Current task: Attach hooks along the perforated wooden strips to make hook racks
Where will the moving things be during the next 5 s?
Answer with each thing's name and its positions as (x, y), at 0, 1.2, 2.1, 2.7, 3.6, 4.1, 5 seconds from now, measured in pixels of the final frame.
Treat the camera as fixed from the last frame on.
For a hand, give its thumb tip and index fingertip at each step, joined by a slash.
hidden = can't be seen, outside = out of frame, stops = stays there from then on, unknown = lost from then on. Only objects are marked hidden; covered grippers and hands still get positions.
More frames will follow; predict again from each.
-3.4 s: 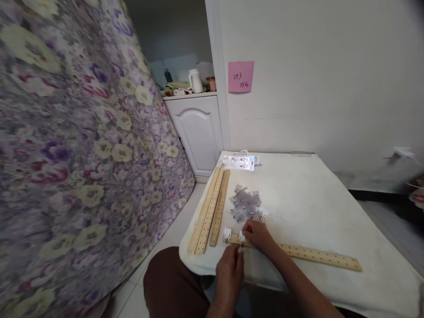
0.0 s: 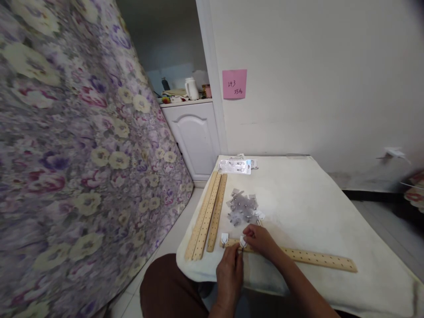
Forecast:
white adhesive hook: hidden (259, 219) (272, 227) (268, 246) (267, 243) stops
left hand: (239, 255)/(241, 245) (242, 258)/(240, 268) (261, 259)/(260, 260) (268, 245)/(269, 252) (267, 264)/(270, 265) (265, 259)/(268, 261) (265, 257)/(266, 249)
right hand: (247, 239)/(245, 236) (262, 221)/(263, 220) (276, 227)/(277, 230) (270, 243)/(272, 244) (269, 239)/(268, 241) stops

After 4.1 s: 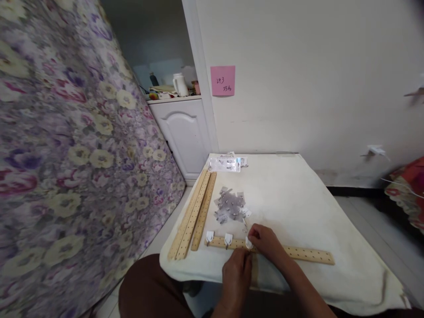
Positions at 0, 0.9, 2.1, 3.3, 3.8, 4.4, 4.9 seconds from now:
white adhesive hook: hidden hidden hidden (246, 218) (247, 218) (256, 221) (275, 235)
left hand: (248, 257)/(251, 259) (247, 256)/(250, 247) (248, 255)/(250, 247) (247, 257)/(245, 247) (246, 258)/(246, 254) (246, 257)/(246, 254) (279, 270)/(281, 268)
right hand: (254, 237)/(251, 239) (252, 238)/(251, 239) (253, 245)/(251, 239) (254, 236)/(253, 234) (248, 226)/(250, 224) (258, 223)/(260, 225) (277, 238)/(275, 232)

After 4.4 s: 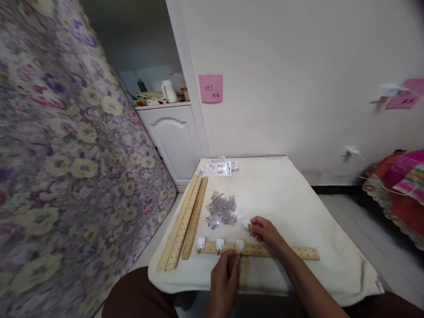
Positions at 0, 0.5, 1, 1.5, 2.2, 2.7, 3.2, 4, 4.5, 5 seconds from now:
white adhesive hook: (247, 224) (265, 237) (264, 242) (262, 244) stops
left hand: (238, 262)/(237, 258) (269, 272)/(272, 270) (269, 272)/(274, 275) (267, 279)/(272, 263) (265, 282)/(269, 258) (267, 282)/(269, 254) (266, 281)/(269, 255) (265, 284)/(270, 256) (265, 283)/(269, 258) (265, 283)/(271, 262)
right hand: (249, 226)/(251, 228) (267, 240)/(265, 234) (267, 241)/(267, 240) (265, 240)/(262, 240) (267, 239)/(265, 240) (266, 240)/(265, 241) (265, 243)/(265, 242) (265, 247)/(265, 242) (264, 248)/(264, 242) (266, 244)/(264, 240)

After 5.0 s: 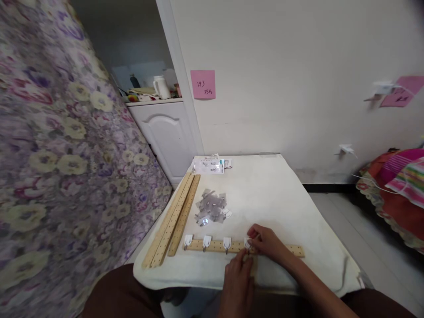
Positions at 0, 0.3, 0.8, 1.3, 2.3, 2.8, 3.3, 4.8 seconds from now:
white adhesive hook: hidden (228, 214) (226, 214) (229, 212) (252, 243) (267, 255) (267, 252) (271, 241)
left hand: (248, 281)/(254, 260) (246, 281)/(253, 269) (249, 280)/(250, 280) (248, 279)/(249, 279) (259, 245)/(260, 248) (272, 257)/(270, 258) (272, 257)/(266, 260) (268, 276)/(272, 257)
right hand: (251, 242)/(250, 238) (253, 236)/(251, 235) (235, 216)/(232, 216) (237, 213)/(233, 213) (263, 254)/(258, 254) (270, 255)/(266, 247) (270, 254)/(272, 254) (271, 234)/(266, 237)

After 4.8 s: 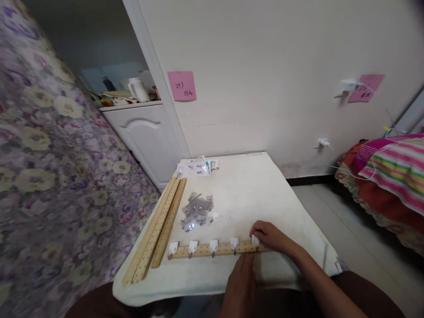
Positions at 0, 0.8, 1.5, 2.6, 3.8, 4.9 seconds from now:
left hand: (253, 276)/(257, 256) (251, 273)/(256, 247) (251, 270)/(256, 246) (254, 267)/(258, 248) (253, 272)/(257, 249) (254, 268)/(260, 250)
right hand: (256, 233)/(252, 237) (257, 234)/(252, 239) (257, 234)/(252, 239) (261, 243)/(255, 238) stops

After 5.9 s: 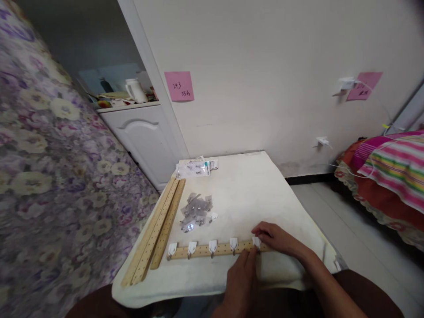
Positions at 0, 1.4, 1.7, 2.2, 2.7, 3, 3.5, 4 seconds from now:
white adhesive hook: (213, 216) (229, 213) (256, 223) (277, 237) stops
left hand: (250, 271)/(255, 248) (227, 221)/(227, 225) (255, 235)/(255, 238) (276, 265)/(278, 263) (278, 278)/(284, 273) (277, 278)/(281, 260) (274, 272)/(275, 246) (272, 267)/(276, 242)
right hand: (261, 236)/(254, 235) (262, 221)/(259, 220) (265, 220)/(260, 217) (277, 231)/(278, 233) stops

